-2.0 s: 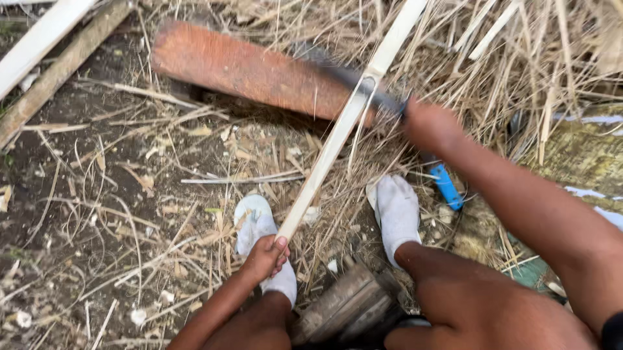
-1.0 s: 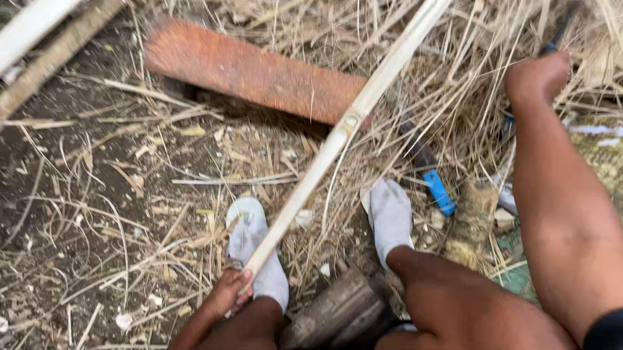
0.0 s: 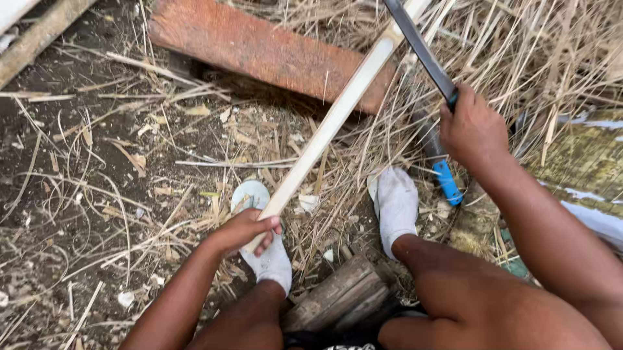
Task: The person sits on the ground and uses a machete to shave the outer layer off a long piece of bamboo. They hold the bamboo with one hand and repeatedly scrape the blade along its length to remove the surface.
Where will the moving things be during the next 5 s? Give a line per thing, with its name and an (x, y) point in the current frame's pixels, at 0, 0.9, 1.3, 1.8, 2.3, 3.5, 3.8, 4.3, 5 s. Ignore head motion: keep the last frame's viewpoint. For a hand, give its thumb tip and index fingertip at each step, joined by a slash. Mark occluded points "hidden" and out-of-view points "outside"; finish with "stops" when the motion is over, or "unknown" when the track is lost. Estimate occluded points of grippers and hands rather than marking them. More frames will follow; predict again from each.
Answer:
long pale bamboo strip: (338, 117) (349, 115) (345, 125) (335, 123) (346, 114) (315, 118) (329, 116) (335, 113) (336, 125)
machete with long steel blade: (428, 61) (326, 189) (332, 175) (403, 99) (323, 201) (498, 22) (349, 125) (320, 203) (349, 146)
left hand: (281, 219)/(277, 232) (282, 223)/(274, 229) (270, 247)/(261, 254) (257, 239)/(249, 245) (264, 224)/(259, 223) (223, 244)/(209, 237) (261, 231)/(257, 236) (261, 234)/(254, 233) (247, 252)/(239, 252)
right hand: (435, 106)/(457, 86) (376, 167)/(385, 164) (373, 163)/(384, 155) (420, 138)/(434, 132) (379, 180)/(376, 167) (494, 57)/(516, 53) (386, 155)/(400, 152) (376, 176)/(379, 169) (398, 140)/(410, 138)

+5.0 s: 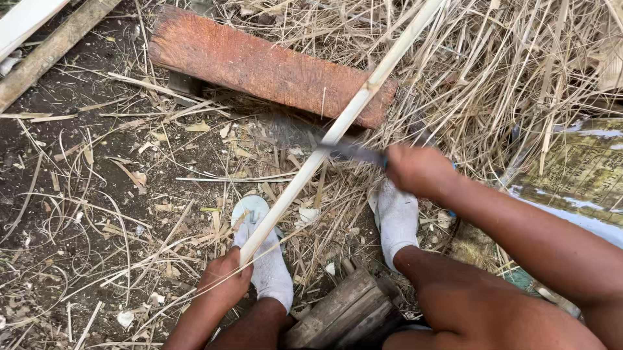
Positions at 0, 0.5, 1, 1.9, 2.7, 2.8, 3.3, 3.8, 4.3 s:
long pale bamboo strip: (337, 131) (340, 130) (343, 134) (317, 134) (325, 140) (324, 139) (335, 139) (322, 147) (305, 174)
machete with long steel blade: (350, 152) (366, 122) (337, 202) (436, 75) (392, 92) (383, 94) (348, 160) (371, 134) (328, 199)
left hand: (248, 258)/(239, 258) (250, 266)/(244, 274) (261, 258)/(256, 268) (235, 263)/(220, 245) (231, 274)/(222, 257) (238, 270)/(226, 260) (241, 274)/(230, 267) (225, 292)/(213, 288) (256, 243)/(242, 243)
right hand: (399, 147)/(411, 145) (411, 152)/(419, 151) (385, 188)/(390, 182) (446, 125)/(462, 127) (416, 135)/(432, 126) (414, 132)/(429, 130) (391, 169)/(396, 166) (420, 146)/(430, 145) (378, 188)/(383, 183)

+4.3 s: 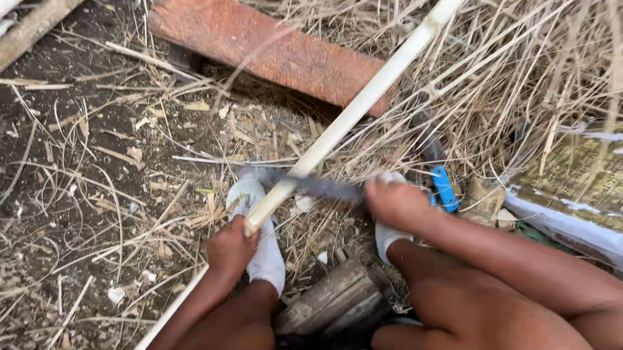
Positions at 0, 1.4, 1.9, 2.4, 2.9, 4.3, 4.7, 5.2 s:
long pale bamboo strip: (307, 163) (312, 158) (327, 135) (332, 136) (314, 138) (316, 155) (308, 152) (291, 158)
machete with long steel blade: (329, 189) (537, 26) (360, 121) (319, 204) (392, 69) (394, 86) (420, 67) (376, 99)
left hand: (254, 230)/(240, 229) (207, 292)/(190, 279) (250, 246)/(235, 255) (256, 227)/(241, 228) (216, 260)/(205, 256) (214, 269)/(207, 267) (187, 273)/(180, 277) (241, 227)/(229, 232)
right hand: (380, 179)/(385, 174) (515, 66)/(538, 65) (396, 161)/(407, 164) (379, 181)/(382, 168) (421, 108)/(433, 109) (426, 125)/(437, 129) (450, 110)/(468, 106) (410, 142)/(421, 142)

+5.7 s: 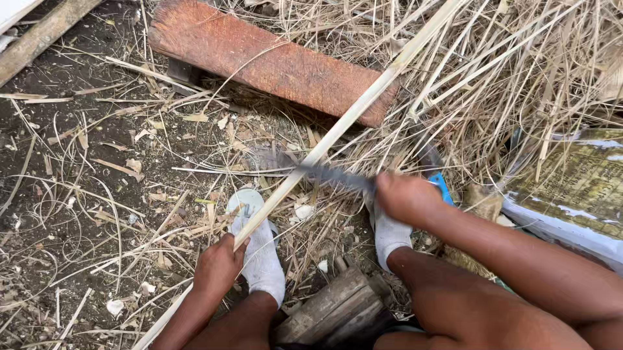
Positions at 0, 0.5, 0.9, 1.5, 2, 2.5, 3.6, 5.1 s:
long pale bamboo strip: (307, 165) (292, 169) (317, 151) (309, 156) (302, 167) (299, 168) (302, 168) (289, 177)
machete with long steel blade: (341, 178) (386, 105) (351, 138) (396, 90) (389, 108) (346, 158) (404, 81) (316, 204)
left hand: (246, 242)/(232, 250) (211, 277)/(202, 281) (238, 248)/(230, 258) (202, 282)/(200, 287) (250, 242)/(235, 226) (243, 246)/(229, 233) (229, 261)/(214, 254) (254, 228)/(240, 225)
right hand: (384, 172)/(397, 170) (427, 136)/(444, 138) (398, 167)/(407, 166) (422, 130)/(439, 128) (405, 156)/(418, 161) (389, 170)/(398, 164) (415, 124)/(432, 119) (359, 190)/(369, 178)

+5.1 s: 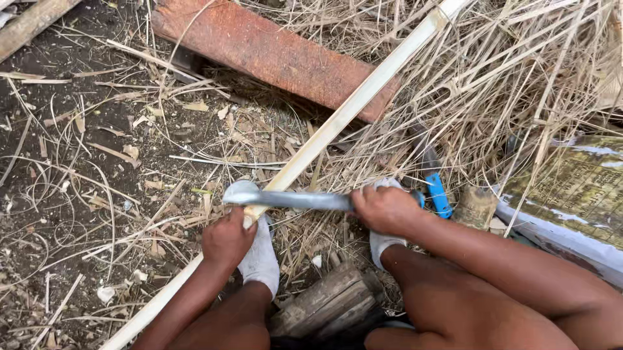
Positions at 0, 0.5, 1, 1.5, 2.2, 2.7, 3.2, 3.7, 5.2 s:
long pale bamboo strip: (290, 172) (286, 176) (298, 171) (285, 167) (299, 160) (304, 165) (296, 167) (282, 172) (277, 166)
machete with long steel blade: (316, 200) (403, 82) (392, 87) (420, 83) (442, 70) (368, 119) (414, 74) (485, 62) (514, 35)
left hand: (252, 222)/(238, 218) (226, 257)/(211, 244) (211, 273)/(197, 275) (183, 289)/(168, 289) (204, 289)/(189, 291) (260, 232)/(244, 225) (222, 257)/(210, 253) (202, 258)/(190, 251) (173, 277)/(162, 273)
right hand: (360, 188)/(371, 177) (403, 145)/(419, 139) (413, 131)/(433, 129) (461, 110)/(479, 101) (466, 104)/(487, 99) (396, 155)/(410, 151) (420, 122)/(438, 124) (473, 96)/(489, 101) (511, 64)/(531, 62)

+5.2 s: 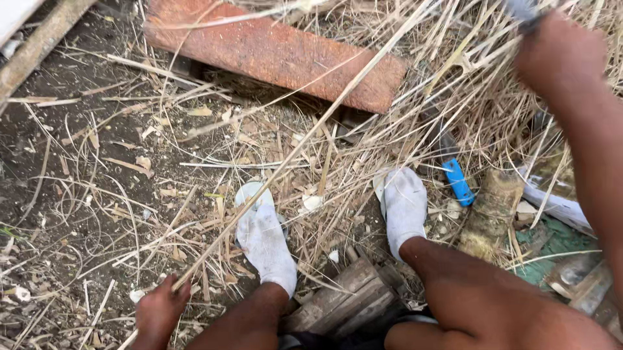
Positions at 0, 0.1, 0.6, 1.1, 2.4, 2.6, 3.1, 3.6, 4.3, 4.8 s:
long pale bamboo strip: (282, 165) (273, 167) (301, 161) (286, 163) (306, 154) (300, 154) (291, 157) (278, 171) (298, 165) (300, 171)
machete with long steel blade: (521, 12) (591, 1) (323, 199) (349, 136) (333, 169) (443, 43) (497, 38) (367, 110) (330, 183) (324, 200)
left hand: (188, 280)/(178, 277) (181, 283)/(170, 276) (264, 221)/(254, 220) (233, 240)/(224, 241) (230, 252)/(221, 251) (197, 272)/(190, 270) (202, 261)/(188, 256) (263, 197)/(247, 188) (239, 237)/(227, 230) (247, 235)/(232, 234)
right hand: (518, 44)/(541, 40) (568, 16)/(583, 13) (378, 182)/(377, 168) (413, 156)/(420, 152) (396, 157)/(406, 149) (441, 96)/(464, 97) (499, 79)/(523, 80) (408, 141)/(427, 144) (395, 151)/(401, 149) (388, 181)/(395, 177)

